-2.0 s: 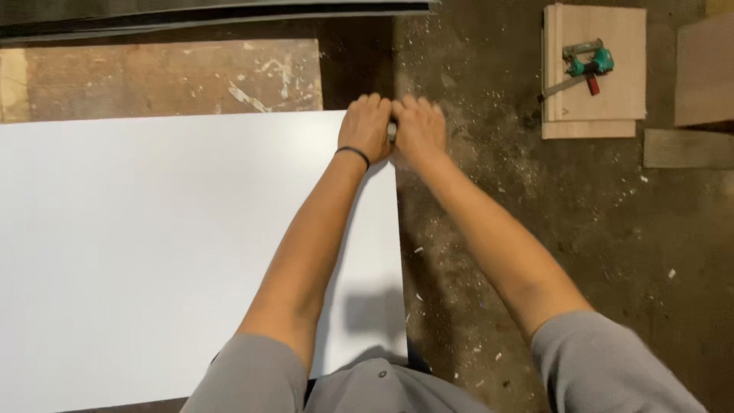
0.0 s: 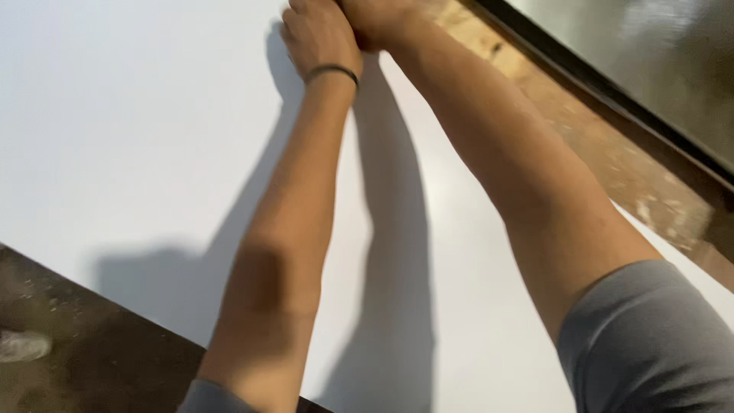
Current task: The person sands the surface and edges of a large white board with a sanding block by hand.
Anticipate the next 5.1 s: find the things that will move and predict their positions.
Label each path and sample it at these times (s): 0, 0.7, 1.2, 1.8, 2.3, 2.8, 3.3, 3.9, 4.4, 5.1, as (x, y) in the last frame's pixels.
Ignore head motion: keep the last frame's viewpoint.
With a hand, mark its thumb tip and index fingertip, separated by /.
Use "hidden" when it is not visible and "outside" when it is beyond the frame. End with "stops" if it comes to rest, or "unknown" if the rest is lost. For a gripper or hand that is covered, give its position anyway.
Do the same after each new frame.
sanding block: hidden hidden outside outside (325, 377) (206, 340) outside (468, 185) outside (415, 184)
left hand: (318, 17)/(326, 11) (632, 264)/(631, 261) outside outside (320, 395)/(316, 384) (204, 358)/(201, 347) outside/(548, 395) (459, 191)/(452, 181) (254, 4)/outside (395, 172)/(398, 160)

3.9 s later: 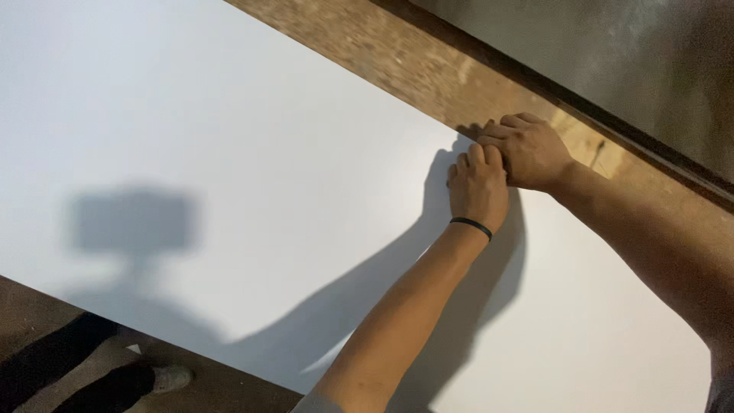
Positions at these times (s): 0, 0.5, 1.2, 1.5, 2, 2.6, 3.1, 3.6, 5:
sanding block: (505, 164) (283, 29) (455, 173) (380, 210) (93, 251) (465, 375) outside outside (705, 169)
left hand: (497, 172)/(489, 164) (279, 45)/(274, 21) (434, 167)/(435, 155) (375, 219)/(365, 216) (114, 257)/(80, 254) (468, 389)/(460, 382) outside outside (621, 381)/(586, 367)
right hand: (483, 161)/(488, 149) (284, 29)/(272, 17) (446, 159)/(449, 162) (374, 206)/(367, 196) (91, 229)/(91, 232) (455, 360)/(456, 355) outside outside (718, 189)/(711, 170)

